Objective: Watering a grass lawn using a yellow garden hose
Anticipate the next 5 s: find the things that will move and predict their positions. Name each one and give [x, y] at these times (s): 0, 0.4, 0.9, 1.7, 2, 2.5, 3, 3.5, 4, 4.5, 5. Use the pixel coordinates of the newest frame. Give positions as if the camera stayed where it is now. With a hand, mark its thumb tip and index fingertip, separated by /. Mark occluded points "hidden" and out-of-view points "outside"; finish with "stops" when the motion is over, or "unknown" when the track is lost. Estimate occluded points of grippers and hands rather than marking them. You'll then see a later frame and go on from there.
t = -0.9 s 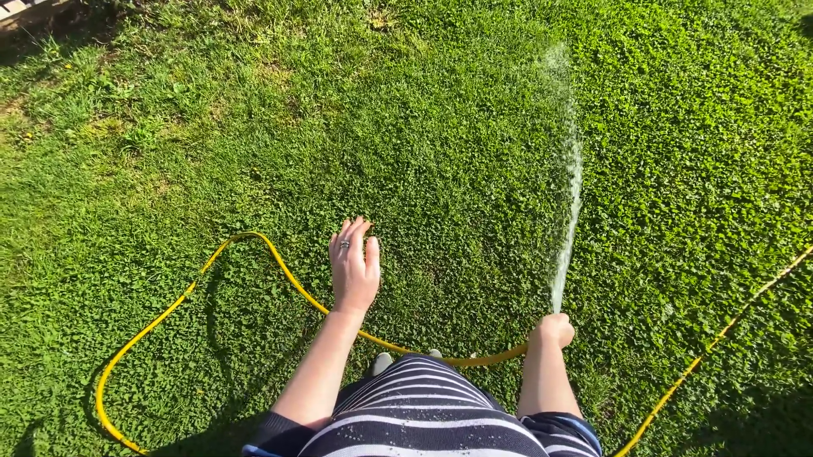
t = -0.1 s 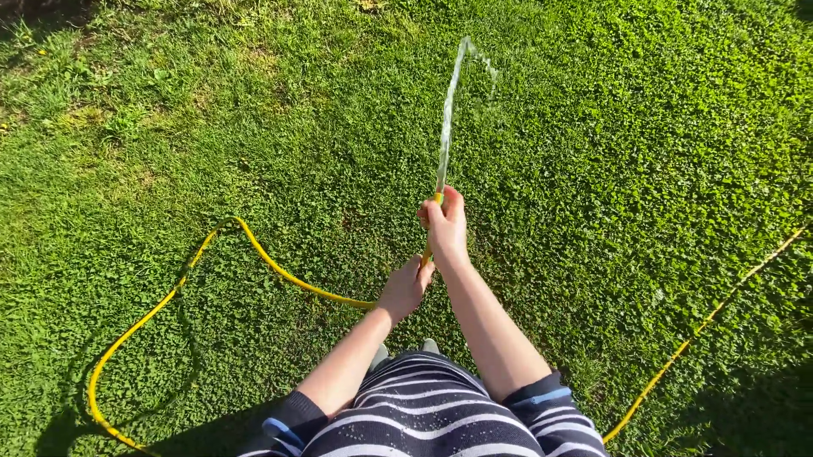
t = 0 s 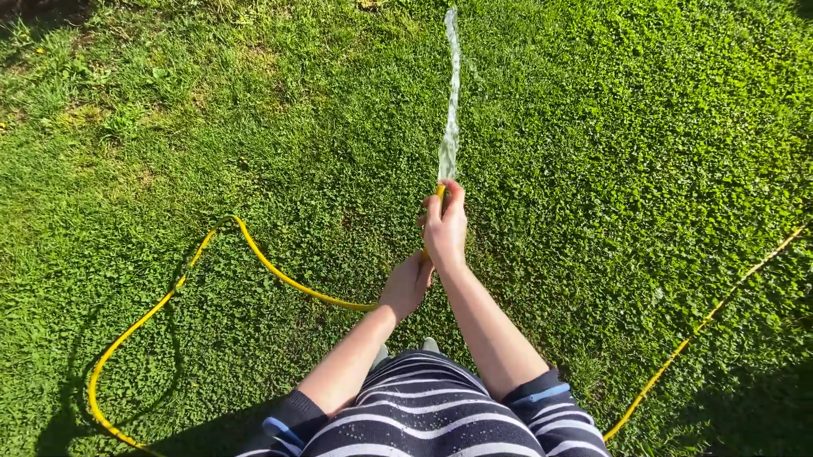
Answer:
yellow garden hose: [302, 288] [290, 311] [291, 307] [266, 321] [273, 300] [271, 299] [274, 288] [289, 291] [303, 291] [302, 299] [290, 309]
left hand: [434, 260]/[431, 269] [447, 275]/[448, 283] [374, 269]/[372, 259] [308, 247]/[308, 241] [305, 250]/[305, 243] [301, 254]/[302, 249] [310, 251]/[311, 245] [333, 240]/[336, 237] [373, 235]/[372, 230] [383, 234]/[382, 227] [369, 234]/[370, 228]
right hand: [435, 198]/[443, 182] [459, 214]/[462, 208] [482, 238]/[482, 235] [444, 251]/[443, 247] [438, 249]/[437, 244] [449, 251]/[448, 247] [472, 253]/[473, 251] [497, 259]/[496, 257] [517, 273]/[519, 270] [517, 269]/[517, 267] [479, 258]/[479, 255]

